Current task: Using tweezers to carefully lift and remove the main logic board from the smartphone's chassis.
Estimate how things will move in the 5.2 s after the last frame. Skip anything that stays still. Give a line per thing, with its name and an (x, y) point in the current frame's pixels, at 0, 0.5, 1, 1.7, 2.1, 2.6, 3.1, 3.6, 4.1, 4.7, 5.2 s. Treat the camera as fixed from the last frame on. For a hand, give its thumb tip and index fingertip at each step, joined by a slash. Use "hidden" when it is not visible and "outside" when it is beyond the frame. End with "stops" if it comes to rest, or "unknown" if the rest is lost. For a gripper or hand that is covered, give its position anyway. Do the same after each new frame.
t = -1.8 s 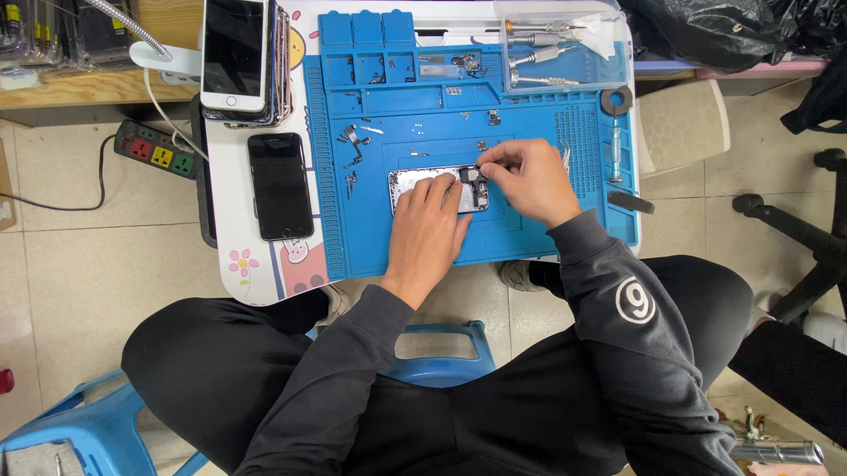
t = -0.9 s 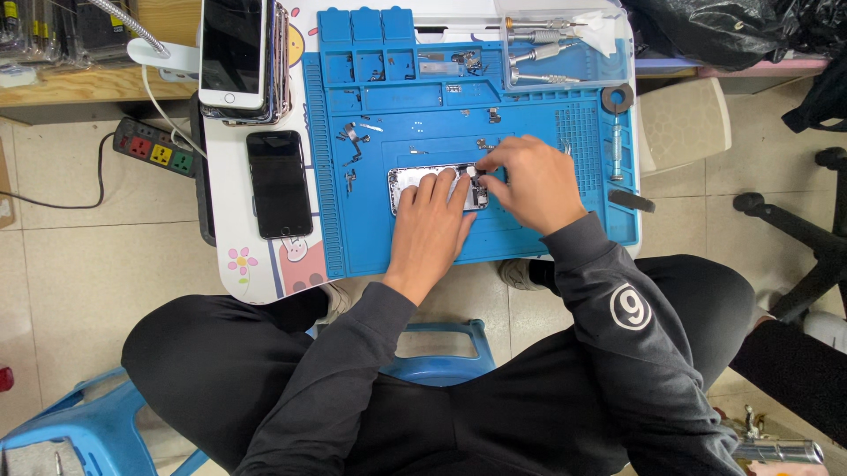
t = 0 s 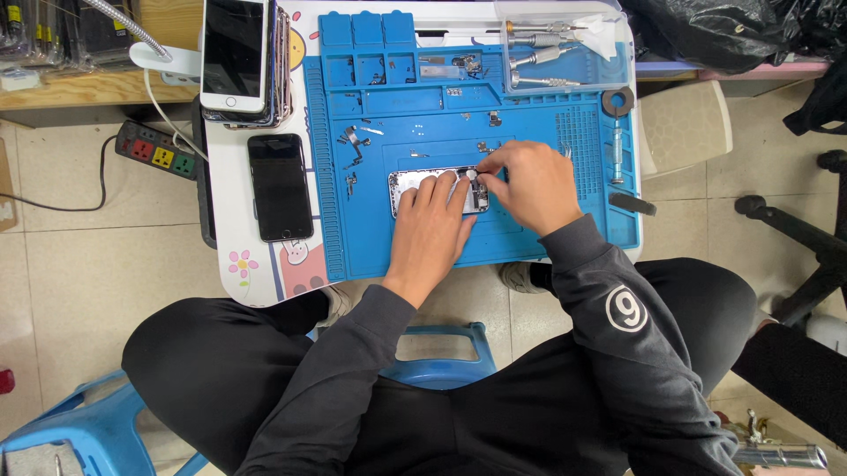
light blue precision screwdriver: (617, 153) (617, 153) (617, 153) (617, 153) (617, 153) (621, 149) (626, 144) (630, 147) (629, 140) (586, 157) (583, 157)
left hand: (471, 216)/(466, 182) (471, 214)/(467, 180) (474, 215)/(471, 179) (475, 217)/(467, 181) (474, 221)/(468, 183) (472, 217)/(463, 182) (483, 214)/(474, 185) (477, 211)/(475, 186) (472, 210)/(480, 184) (494, 214)/(499, 206) (495, 214)/(495, 212)
right hand: (486, 176)/(483, 169) (488, 169)/(485, 163) (489, 168)/(487, 162) (487, 171)/(486, 170) (486, 168)/(483, 166) (557, 121)/(557, 119) (618, 150)/(630, 147) (634, 158)/(640, 154) (606, 140)/(608, 137) (570, 160)/(570, 157) (569, 161)/(571, 159)

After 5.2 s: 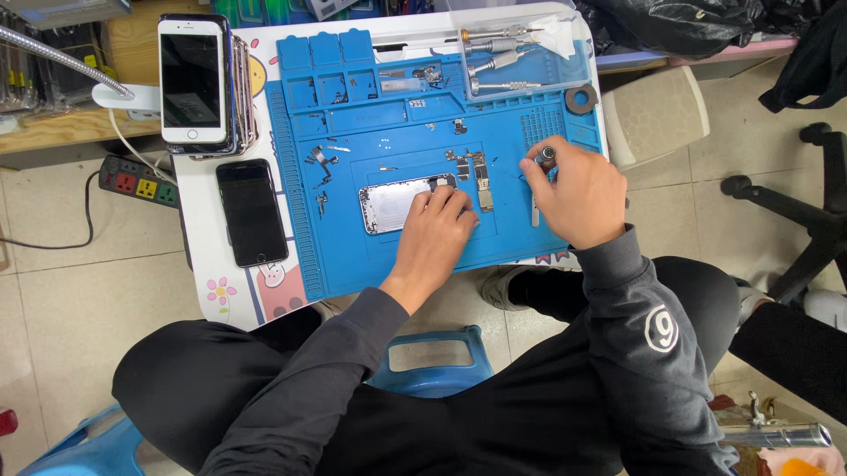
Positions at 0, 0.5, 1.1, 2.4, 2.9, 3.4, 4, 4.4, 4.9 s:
light blue precision screwdriver: (545, 160) (544, 161) (536, 152) (495, 190) (484, 203) (486, 200) (513, 161) (471, 164) (460, 169)
left hand: (469, 221)/(469, 219) (481, 217)/(472, 219) (426, 189)/(441, 190) (419, 188)/(423, 166) (415, 186)/(419, 167) (419, 189)/(422, 171) (423, 215)/(426, 202) (427, 222)/(430, 193) (428, 223)/(428, 194)
right hand: (532, 164)/(535, 162) (530, 163)/(533, 161) (528, 158)/(531, 160) (460, 196)/(467, 183) (453, 191)/(462, 190) (453, 187)/(461, 187) (489, 151)/(489, 164) (447, 166)/(456, 175) (437, 169)/(448, 177)

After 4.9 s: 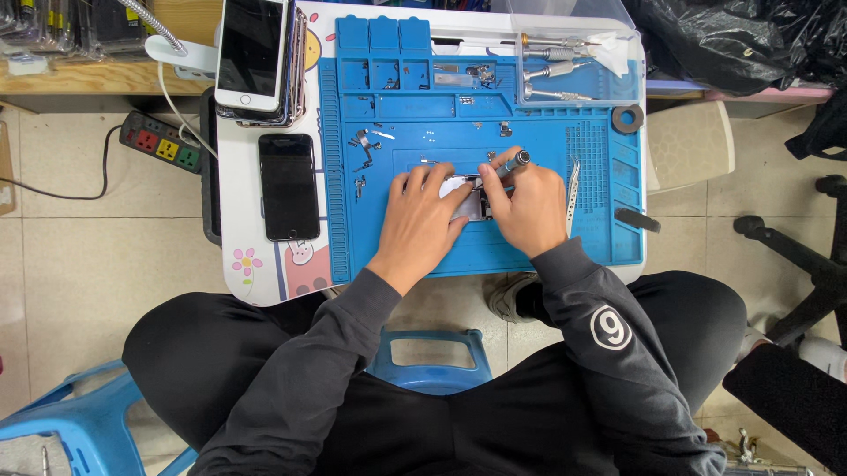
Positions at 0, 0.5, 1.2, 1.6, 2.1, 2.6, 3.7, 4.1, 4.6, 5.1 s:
right hand: (483, 166)/(490, 175) (479, 169)/(488, 176) (476, 174)/(484, 180) (475, 173)/(481, 173) (475, 172)/(489, 154) (489, 173)/(485, 171) (477, 168)/(491, 171) (483, 172)/(487, 168) stops

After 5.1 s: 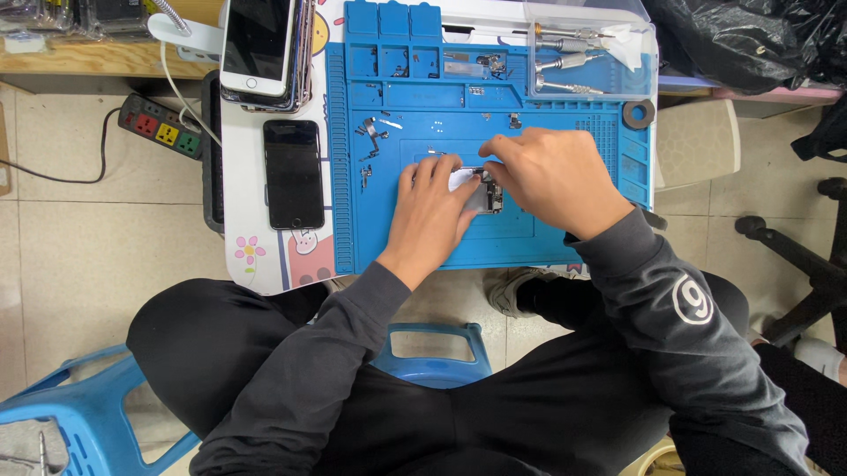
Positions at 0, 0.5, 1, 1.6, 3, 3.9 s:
right hand: (498, 162)/(500, 156) (500, 169)/(502, 171) (495, 166)/(497, 155) (494, 168)/(493, 156) (496, 168)/(494, 165) (558, 161)/(555, 150)

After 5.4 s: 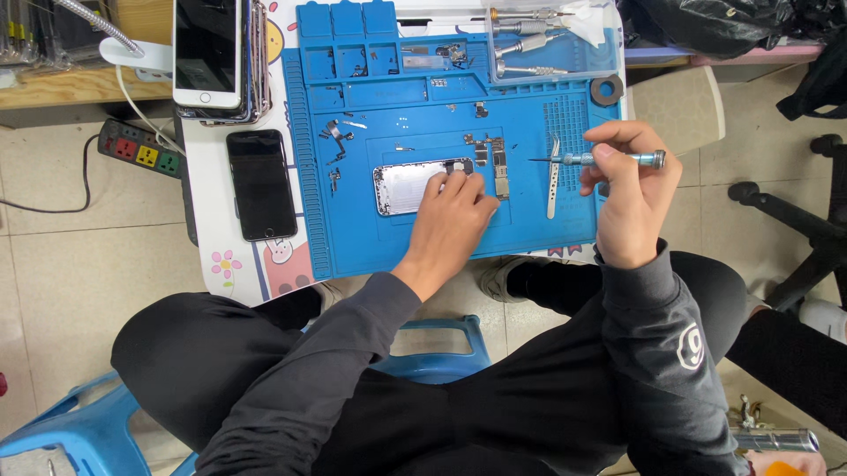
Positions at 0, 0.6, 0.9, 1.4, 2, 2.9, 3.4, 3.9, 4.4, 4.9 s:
light blue precision screwdriver: (606, 159) (593, 163) (589, 156) (569, 151) (542, 157) (569, 155) (550, 163) (546, 165) stops
left hand: (488, 206)/(488, 206) (490, 206)/(486, 211) (493, 210)/(488, 213) (438, 182)/(449, 200) (442, 177)/(452, 206) (476, 191)/(479, 186) (472, 189)/(474, 181) (469, 187)/(472, 184) (467, 186)/(471, 185) (458, 198)/(453, 172)
right hand: (600, 150)/(586, 144) (584, 149)/(572, 142) (584, 143)/(567, 137) (565, 137)/(550, 131) (539, 145)/(523, 140) (547, 141)/(537, 156) (526, 150)/(518, 166) (523, 153)/(515, 170) (516, 155)/(511, 172) (513, 147)/(508, 163)

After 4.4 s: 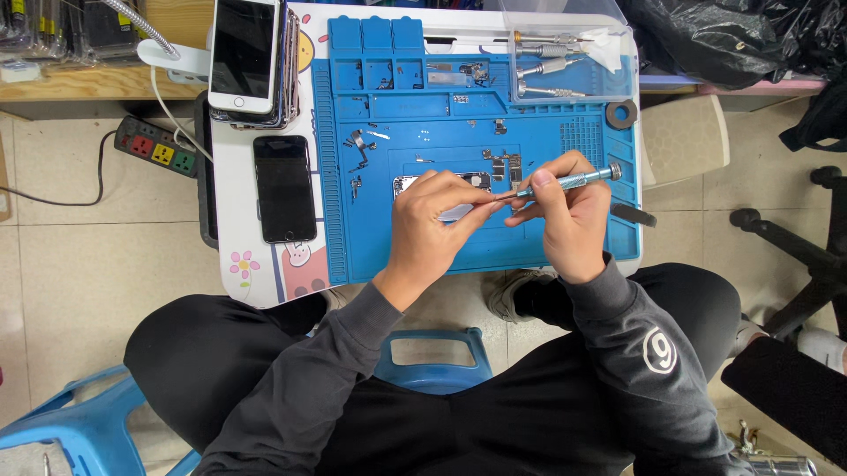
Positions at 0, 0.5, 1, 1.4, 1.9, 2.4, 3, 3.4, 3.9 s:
light blue precision screwdriver: (566, 182) (565, 178) (530, 186) (521, 188) (518, 188) (517, 188) (507, 188) (506, 176) (504, 179)
left hand: (492, 199)/(497, 198) (478, 210)/(476, 185) (464, 219)/(468, 194) stops
right hand: (541, 172)/(534, 187) (538, 164)/(531, 179) (500, 184)/(503, 189) (495, 186)/(499, 189) (491, 187)/(494, 189) (490, 187)/(493, 189) (482, 185)/(489, 187) (481, 184)/(502, 148) (493, 177)/(489, 171)

